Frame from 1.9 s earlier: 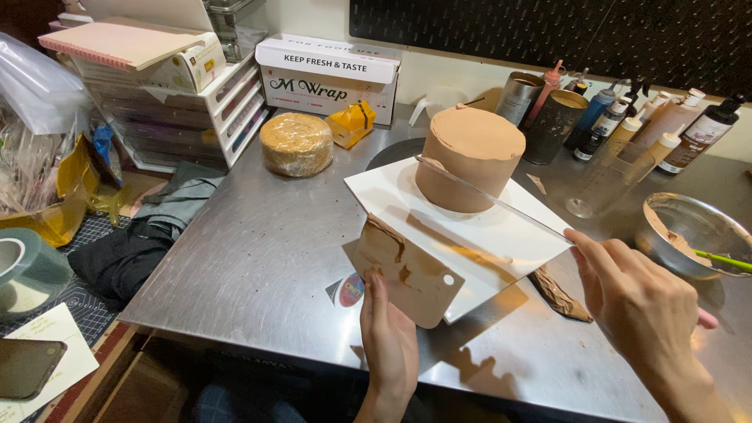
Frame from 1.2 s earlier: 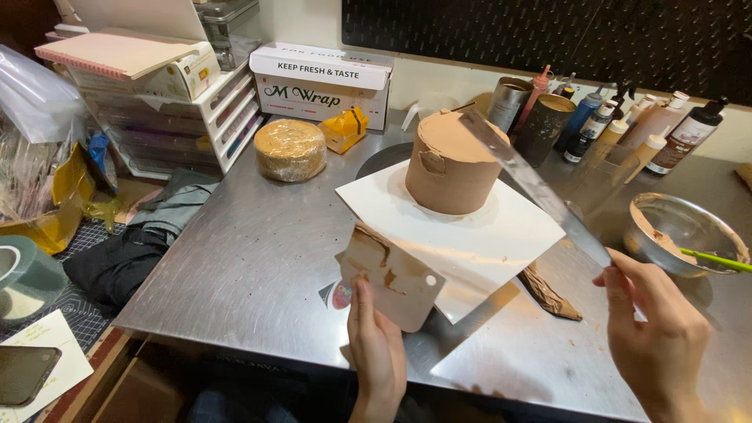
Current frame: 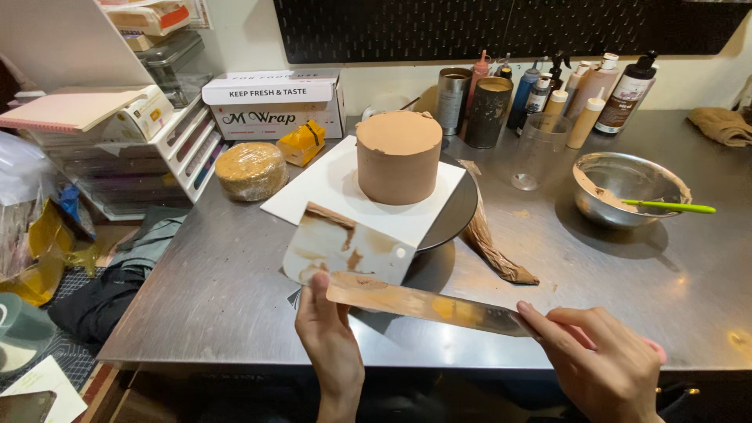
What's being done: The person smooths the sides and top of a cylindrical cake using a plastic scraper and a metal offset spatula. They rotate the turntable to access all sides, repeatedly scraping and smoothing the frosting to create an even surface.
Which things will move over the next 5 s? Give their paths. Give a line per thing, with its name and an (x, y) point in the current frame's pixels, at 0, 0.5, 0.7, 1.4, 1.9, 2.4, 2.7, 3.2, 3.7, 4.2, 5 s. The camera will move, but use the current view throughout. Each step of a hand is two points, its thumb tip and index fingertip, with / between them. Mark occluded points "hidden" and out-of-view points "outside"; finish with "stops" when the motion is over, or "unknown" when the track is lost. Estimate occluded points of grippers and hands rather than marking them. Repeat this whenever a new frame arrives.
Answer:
white plastic scraper: (348, 253) (386, 329) (385, 289) (323, 253) (301, 237) (287, 234) (339, 241) (376, 297) (304, 271) (276, 271) (288, 249)
metal spatula with pink handle: (499, 320) (578, 276) (627, 247) (497, 191) (467, 180) (494, 173) (475, 248) (456, 306) (491, 330) (473, 248) (445, 209)
chocolate frosted cake: (398, 157) (397, 166) (398, 166) (388, 159) (381, 152) (378, 157) (377, 156) (377, 159) (362, 168) (364, 160) (365, 154)
white square cake board: (358, 202) (360, 204) (365, 199) (394, 181) (404, 172) (401, 182) (403, 186) (411, 197) (397, 212) (393, 210) (390, 205)
black round turntable: (402, 197) (397, 215) (398, 210) (388, 196) (380, 189) (377, 195) (377, 192) (377, 200) (357, 209) (359, 200) (357, 192)
left hand: (314, 277)/(344, 272) (343, 342)/(361, 310) (347, 297)/(367, 271) (298, 257)/(316, 234) (281, 243)/(293, 224) (268, 240)/(278, 220) (304, 257)/(323, 242) (348, 276)/(375, 265) (266, 295)/(293, 270) (246, 289)/(262, 262) (254, 250)/(277, 226)
right hand: (538, 320)/(525, 298) (608, 300)/(606, 280) (657, 269)/(654, 264) (517, 195)/(514, 188) (490, 185)/(485, 174) (518, 183)/(516, 177) (520, 236)/(511, 225) (484, 307)/(474, 322) (539, 331)/(526, 314) (505, 256)/(494, 238) (468, 222)/(463, 193)

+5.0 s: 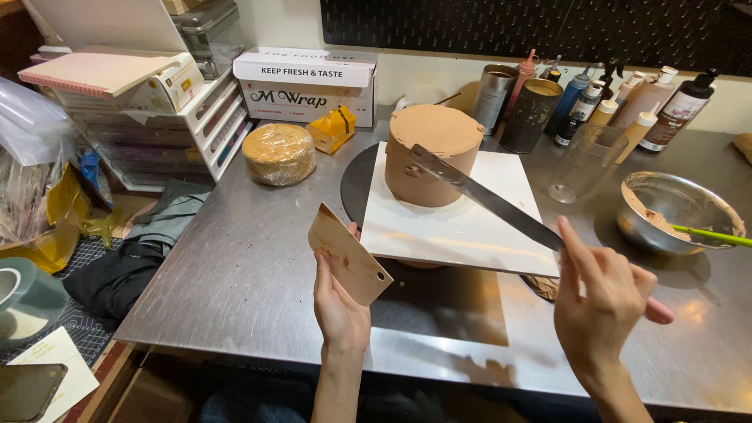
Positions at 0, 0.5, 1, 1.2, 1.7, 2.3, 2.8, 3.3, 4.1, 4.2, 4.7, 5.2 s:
white plastic scraper: (349, 255) (411, 301) (612, 293) (630, 277) (530, 151) (513, 160) (519, 177) (528, 183) (536, 182) (534, 180) (513, 172) (496, 171)
metal spatula with pink handle: (541, 233) (612, 281) (620, 306) stops
chocolate frosted cake: (431, 155) (448, 157) (448, 157) (448, 157) (448, 157) (444, 155) (448, 163) (454, 167) (465, 163) (464, 162) (453, 153) (441, 152)
white square cake board: (452, 214) (471, 217) (471, 217) (471, 217) (471, 217) (467, 219) (467, 206) (452, 196) (422, 198) (420, 200) (419, 211) (437, 218)
black round turntable: (421, 197) (449, 202) (449, 202) (449, 202) (443, 198) (443, 199) (447, 208) (449, 208) (459, 208) (457, 207) (444, 199) (430, 194)
left hand: (315, 255)/(336, 228) (378, 323)/(399, 311) (568, 334)/(600, 337) (611, 341)/(633, 328) (355, 223)/(370, 209) (389, 255)/(385, 235) (395, 270)/(392, 249) (420, 280)/(398, 253) (424, 277)/(401, 243) (429, 281)/(409, 248) (438, 288)/(427, 257) (467, 315)/(453, 266)
right hand: (565, 250)/(567, 218) (639, 319)/(638, 292) (674, 344)/(641, 329) (619, 309)/(606, 299) (536, 161)/(537, 162) (519, 169)/(519, 175) (520, 189)/(520, 191) (529, 199)/(528, 202) (534, 200)/(532, 199) (533, 200)/(532, 198) (511, 191)/(509, 190) (493, 191)/(493, 196)

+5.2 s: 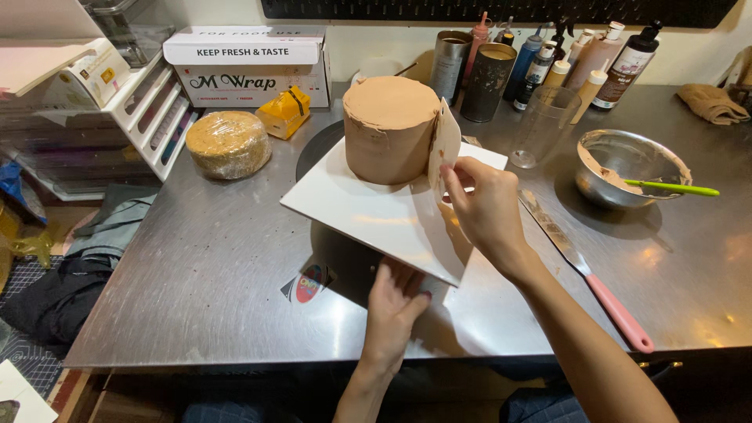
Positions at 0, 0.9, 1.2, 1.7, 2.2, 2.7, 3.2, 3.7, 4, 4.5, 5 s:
white plastic scraper: (444, 146) (448, 159) (461, 156) (474, 157) (475, 153) (463, 148) (447, 145) (435, 148) (436, 149) (445, 154) (454, 152)
chocolate frosted cake: (390, 129) (388, 139) (396, 139) (409, 141) (413, 137) (408, 130) (396, 126) (384, 129) (383, 131) (388, 139) (395, 139)
white square cake board: (394, 200) (409, 179) (407, 168) (382, 162) (371, 173) (367, 188) (383, 199) (402, 190) (412, 188) (407, 171) (398, 162)
black round turntable: (382, 176) (386, 184) (392, 184) (402, 185) (406, 183) (402, 177) (392, 172) (381, 174) (382, 178) (386, 181) (389, 180)
left hand: (429, 299)/(412, 250) (425, 301)/(406, 248) (361, 263)/(331, 226) (431, 292)/(403, 245) (436, 290)/(406, 245) (422, 281)/(388, 238) (369, 264)/(345, 228) (411, 282)/(389, 240) (360, 258)/(326, 221) (406, 280)/(376, 237) (412, 279)/(378, 239)
right hand: (443, 168)/(444, 172) (448, 179)/(445, 178) (458, 180)/(456, 178) (471, 180)/(470, 177) (470, 178)/(470, 176) (461, 176)/(459, 171) (445, 170)/(444, 168) (434, 173)/(434, 169) (433, 175)/(433, 173) (442, 180)/(442, 176) (450, 177)/(450, 176)

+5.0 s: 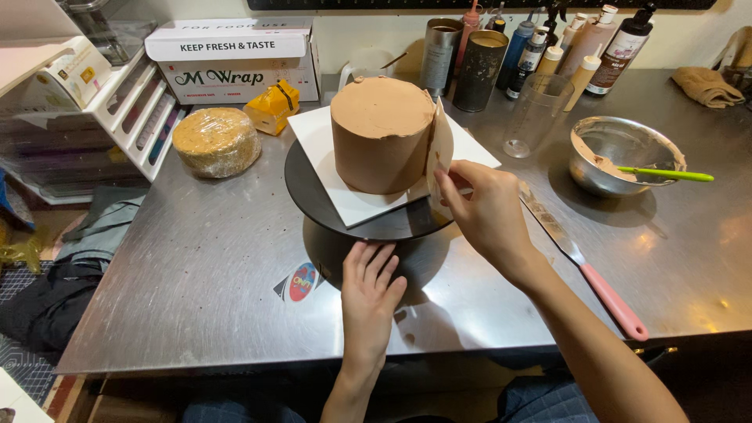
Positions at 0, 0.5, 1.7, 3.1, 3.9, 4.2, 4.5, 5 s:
white plastic scraper: (439, 149) (448, 149) (438, 141) (413, 150) (435, 155) (441, 156) (442, 153) (433, 152)
chocolate frosted cake: (381, 135) (390, 134) (389, 121) (364, 128) (382, 132) (390, 133) (390, 131) (395, 125)
white square cake board: (385, 159) (368, 154) (362, 186) (396, 180) (376, 156) (361, 154) (356, 155) (357, 176)
left hand: (401, 280)/(366, 239) (400, 271)/(359, 235) (394, 276)/(366, 243) (397, 276)/(372, 235) (412, 280)/(385, 239) (380, 266)/(343, 230) (396, 269)/(361, 231) (410, 272)/(387, 238)
right hand: (437, 175)/(437, 173) (445, 177)/(447, 172) (435, 169)/(435, 162) (412, 180)/(413, 170) (432, 183)/(434, 174) (439, 183)/(440, 175) (440, 184)/(441, 177) (428, 187)/(430, 177)

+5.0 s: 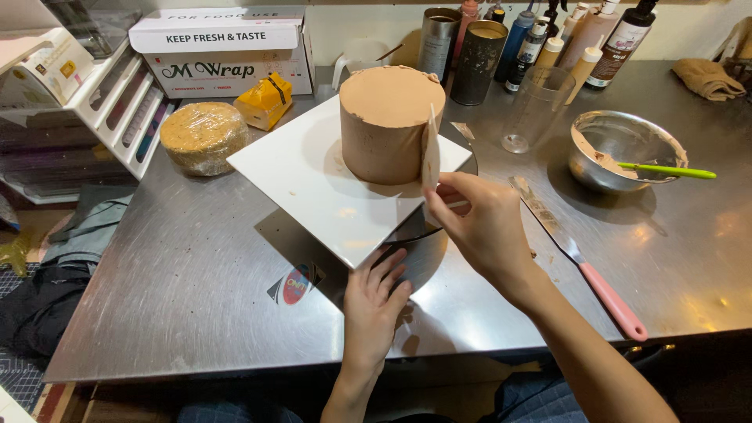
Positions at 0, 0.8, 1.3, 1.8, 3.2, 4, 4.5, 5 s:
white plastic scraper: (431, 155) (471, 325) outside (382, 407) (288, 219) (261, 196) (270, 210) (234, 208)
metal spatula with pink handle: (572, 251) (572, 251) (626, 283) (526, 378) (490, 90) (496, 80) (484, 118) (487, 92)
chocolate frosted cake: (390, 125) (422, 137) (436, 241) (418, 264) (360, 102) (353, 100) (349, 96) (359, 93)
white square cake board: (350, 179) (381, 192) (378, 285) (357, 302) (386, 125) (384, 137) (382, 145) (376, 164)
black round turntable: (383, 176) (421, 198) (431, 298) (409, 317) (358, 144) (350, 143) (348, 140) (355, 140)
left hand: (407, 282)/(382, 244) (450, 355)/(451, 324) outside outside (258, 204)/(269, 190) (236, 185)/(256, 174) (237, 198)/(252, 186) (232, 209)/(243, 205)
right hand: (426, 193)/(428, 182) (594, 352)/(582, 343) (661, 397)/(646, 377) outside (494, 74)/(472, 44) (493, 61)/(468, 31) (480, 96)/(454, 63) (476, 71)/(459, 48)

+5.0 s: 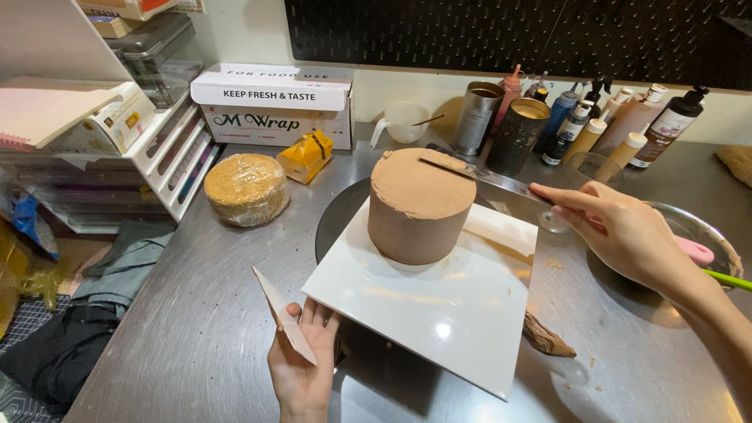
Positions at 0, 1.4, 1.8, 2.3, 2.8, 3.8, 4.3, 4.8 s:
white plastic scraper: (284, 315) (320, 363) (280, 329) (289, 324) (313, 338) (327, 353) (323, 257) (332, 272)
metal spatula with pink handle: (541, 194) (553, 185) (571, 190) (569, 228) (563, 214) (507, 326) (576, 245) (580, 225)
chocolate frosted cake: (421, 206) (440, 211) (441, 217) (434, 222) (432, 226) (415, 242) (438, 256) (438, 256)
white square cake board: (431, 280) (390, 261) (392, 252) (403, 237) (421, 238) (413, 256) (442, 286) (442, 286)
black round turntable: (411, 251) (428, 257) (428, 262) (424, 265) (422, 268) (404, 286) (434, 311) (434, 311)
left hand: (282, 316)/(294, 312) (312, 353)/(328, 351) (277, 327)/(292, 324) (287, 318)/(300, 322) (295, 335)/(310, 303) (285, 377)/(288, 360) (282, 264)/(299, 249) (297, 270)/(314, 259)
right hand: (552, 214)/(534, 186) (565, 201)/(547, 177) (593, 211)/(569, 181) (586, 252)/(553, 217) (579, 235)/(556, 207) (560, 350)/(530, 337) (591, 273)/(573, 238) (577, 248)/(570, 212)

